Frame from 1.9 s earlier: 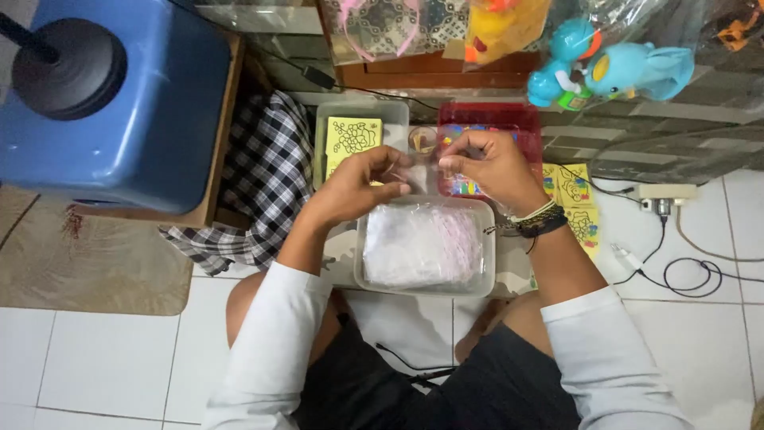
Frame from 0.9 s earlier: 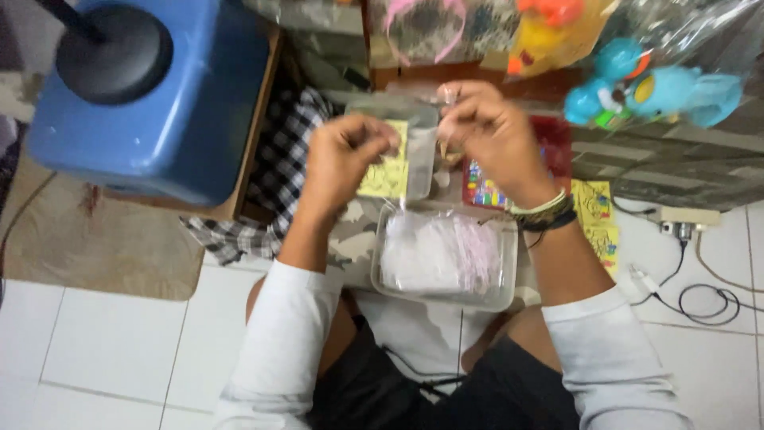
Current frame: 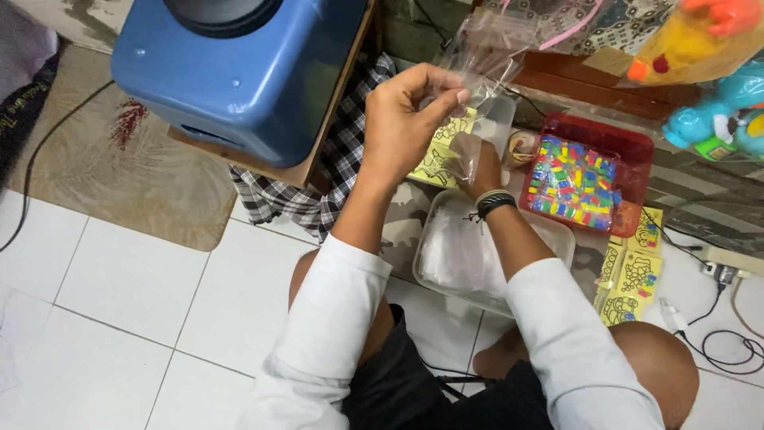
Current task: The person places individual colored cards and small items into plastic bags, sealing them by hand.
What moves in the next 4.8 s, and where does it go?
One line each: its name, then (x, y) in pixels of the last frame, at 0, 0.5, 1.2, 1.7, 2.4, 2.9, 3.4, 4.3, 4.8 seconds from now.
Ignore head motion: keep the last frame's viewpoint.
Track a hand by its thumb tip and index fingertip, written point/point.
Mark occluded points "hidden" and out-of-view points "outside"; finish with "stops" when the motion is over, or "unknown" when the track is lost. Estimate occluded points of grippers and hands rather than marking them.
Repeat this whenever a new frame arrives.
clear plastic zip bag: (480, 90) (473, 79) (521, 138) (573, 162) (560, 166) (569, 151) (578, 144) (573, 158) (576, 148)
yellow deer picture card: (439, 164) (589, 79) outside outside (699, 72) (761, 46) outside (732, 66) (633, 110)
left hand: (461, 97)/(461, 89) (473, 105)/(462, 90) (522, 130)/(520, 119) (564, 155)/(562, 146) (562, 161)/(564, 147) (563, 162)/(564, 150) (559, 161)/(562, 145) (567, 169)/(573, 151) (561, 163)/(557, 160)
right hand: (452, 163)/(456, 150) (601, 109)/(650, 54) outside (730, 86)/outside (669, 97)/outside (722, 78)/outside (722, 79)/outside (700, 90)/outside (687, 94)/(719, 64)

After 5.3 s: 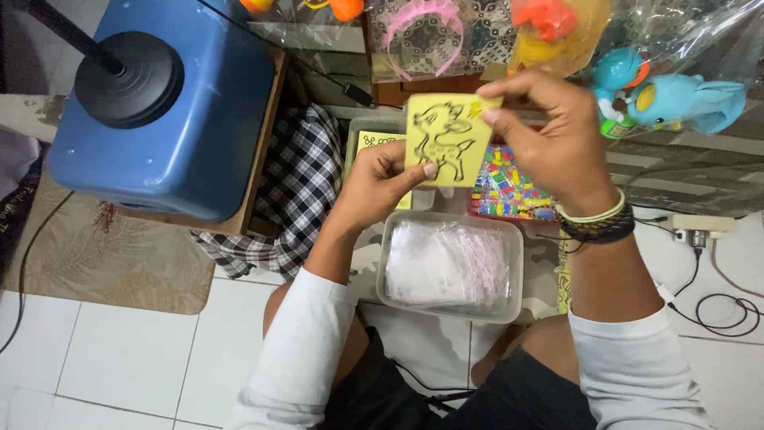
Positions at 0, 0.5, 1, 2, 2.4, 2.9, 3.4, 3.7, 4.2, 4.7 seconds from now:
clear plastic zip bag: (444, 155) (432, 148) (394, 124) (392, 111) (383, 108) (384, 109) (388, 113) (381, 112) (428, 127) (429, 138)
yellow deer picture card: (449, 139) (421, 180) (389, 146) (389, 141) (381, 141) (385, 141) (388, 144) (380, 139) (414, 150) (417, 154)
left hand: (431, 171)/(432, 170) (425, 167)/(427, 154) (384, 152)/(384, 139) (387, 150)/(384, 136) (380, 150)/(378, 141) (384, 148)/(380, 141) (388, 151)/(383, 143) (383, 146)/(377, 135) (408, 162)/(410, 144) (405, 166)/(408, 149)
right hand: (489, 115)/(483, 96) (446, 154)/(447, 150) (476, 118)/(471, 110) (452, 160)/(451, 158) (460, 155)/(459, 152) (458, 159)/(457, 157) (457, 156)/(455, 150) (465, 149)/(457, 145) (456, 143)/(454, 142) (471, 106)/(469, 98)

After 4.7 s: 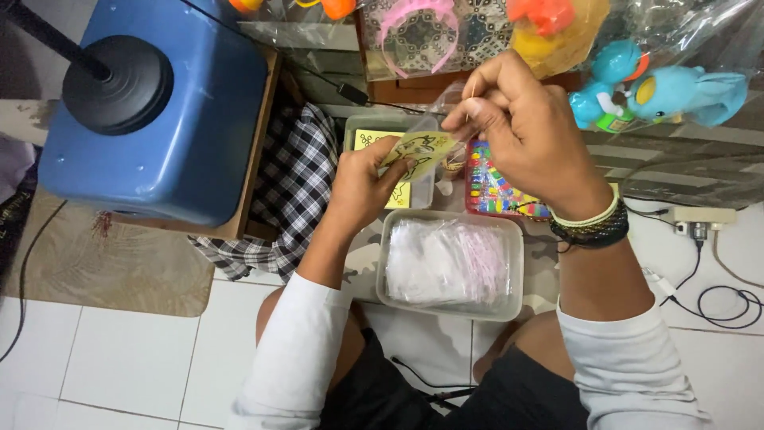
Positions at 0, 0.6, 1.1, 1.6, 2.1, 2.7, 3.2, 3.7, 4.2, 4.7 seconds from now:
clear plastic zip bag: (430, 137) (432, 140) (437, 140) (417, 127) (411, 125) (403, 116) (376, 99) (435, 130) (443, 137) (442, 140)
yellow deer picture card: (418, 153) (427, 163) (428, 168) (411, 152) (405, 146) (398, 143) (376, 125) (422, 153) (429, 159) (431, 165)
wooden toothpick: (473, 91) (451, 110) (442, 130) (424, 125) (408, 120) (399, 113) hidden hidden hidden (441, 144)
strip of small multicolored packets: hidden hidden hidden hidden hidden (524, 196) (449, 194) (464, 166) (469, 132) (459, 146)
left hand: (405, 166)/(408, 148) (420, 175)/(422, 157) (428, 173)/(427, 163) (408, 154)/(407, 141) (404, 146)/(403, 141) (403, 142)/(396, 146) (377, 129)/(377, 123) (418, 159)/(415, 151) (423, 166)/(420, 159) (429, 169)/(431, 157)
right hand: (473, 105)/(472, 97) (449, 118)/(453, 88) (447, 120)/(450, 117) (511, 75)/(508, 78) (497, 190)/(503, 176) (520, 171)/(515, 169) (470, 184)/(465, 179) (480, 161)/(470, 164) (489, 127)/(483, 127) (473, 134)/(467, 131)

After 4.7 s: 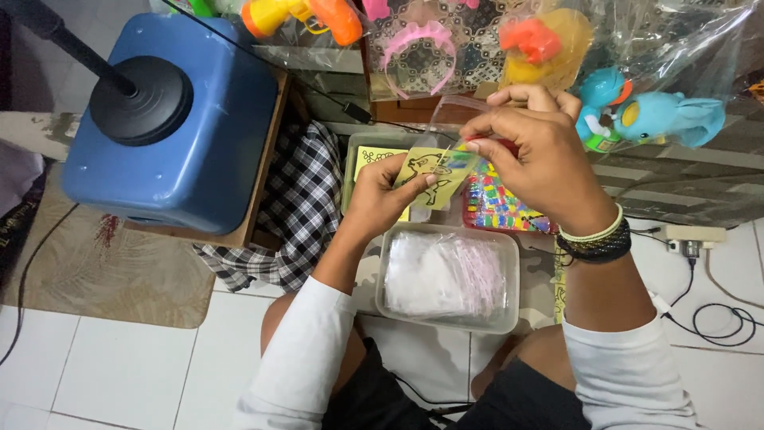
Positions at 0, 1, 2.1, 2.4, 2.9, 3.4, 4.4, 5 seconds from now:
clear plastic zip bag: (444, 153) (442, 152) (443, 158) (430, 149) (420, 158) (429, 145) (421, 151) (426, 171)
strip of small multicolored packets: (460, 158) (457, 169) (439, 204) (437, 195) (427, 198) (433, 197) (422, 192) (431, 190)
left hand: (431, 180)/(433, 169) (434, 179)/(435, 172) (429, 172)/(434, 166) (415, 156)/(421, 151) (407, 145)/(415, 143) (399, 153)/(370, 100) (407, 157)/(410, 137) (409, 160)/(405, 156)
right hand: (473, 146)/(467, 144) (469, 154)/(465, 140) (476, 150)/(472, 150) (457, 147)/(505, 66) (440, 141)/(441, 145) (466, 122)/(454, 138) (443, 159)/(448, 140) (455, 161)/(459, 159)

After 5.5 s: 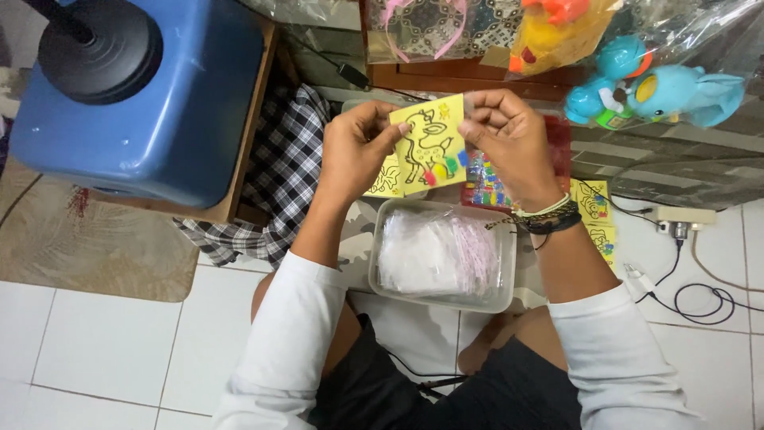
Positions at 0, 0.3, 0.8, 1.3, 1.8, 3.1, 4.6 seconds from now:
clear plastic zip bag: (431, 143) (431, 132) (505, 151) (552, 246) (576, 294) (576, 294) hidden
yellow deer picture card: (429, 145) (428, 133) (503, 152) (550, 246) (575, 293) (576, 294) hidden
strip of small multicolored packets: (445, 168) (447, 161) (527, 178) (564, 264) (584, 309) (579, 307) hidden
clear plastic zip bag: hidden hidden hidden hidden hidden (433, 248) (413, 127)
left hand: (405, 130)/(401, 116) (395, 119)/(392, 107) (416, 182)/(420, 151) (419, 259)/(417, 236) (436, 270)/(433, 245) (408, 260)/(417, 232) (398, 141)/(402, 134)
right hand: (460, 122)/(468, 106) (460, 125)/(466, 115) (546, 148)/(550, 136) unknown

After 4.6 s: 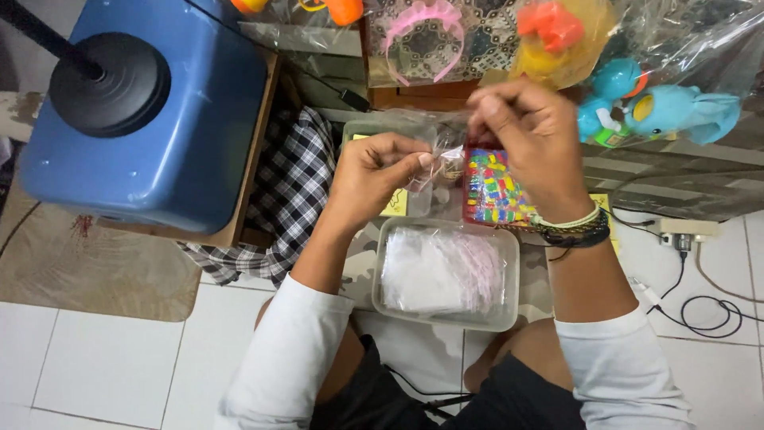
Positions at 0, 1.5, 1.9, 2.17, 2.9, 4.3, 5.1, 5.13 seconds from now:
clear plastic zip bag: (439, 149) (366, 123) (346, 122) (348, 123) (364, 114) (450, 180) (436, 162) (438, 160)
yellow fish picture card: (395, 203) (395, 203) (388, 199) (384, 197) (415, 147) (497, 126) (428, 182) (428, 182)
left hand: (424, 162)/(427, 156) (357, 153)/(352, 142) (342, 150)/(339, 140) (344, 149)/(339, 138) (362, 143)/(358, 135) (443, 180)/(449, 167) (430, 166)/(435, 155) (431, 166)/(436, 155)
right hand: (482, 108)/(477, 107) (402, 191)/(406, 165) (395, 187)/(398, 166) (399, 180)/(405, 169) (468, 130)/(462, 111) (526, 106)/(530, 81) (458, 175)/(452, 153) (458, 171)/(453, 152)

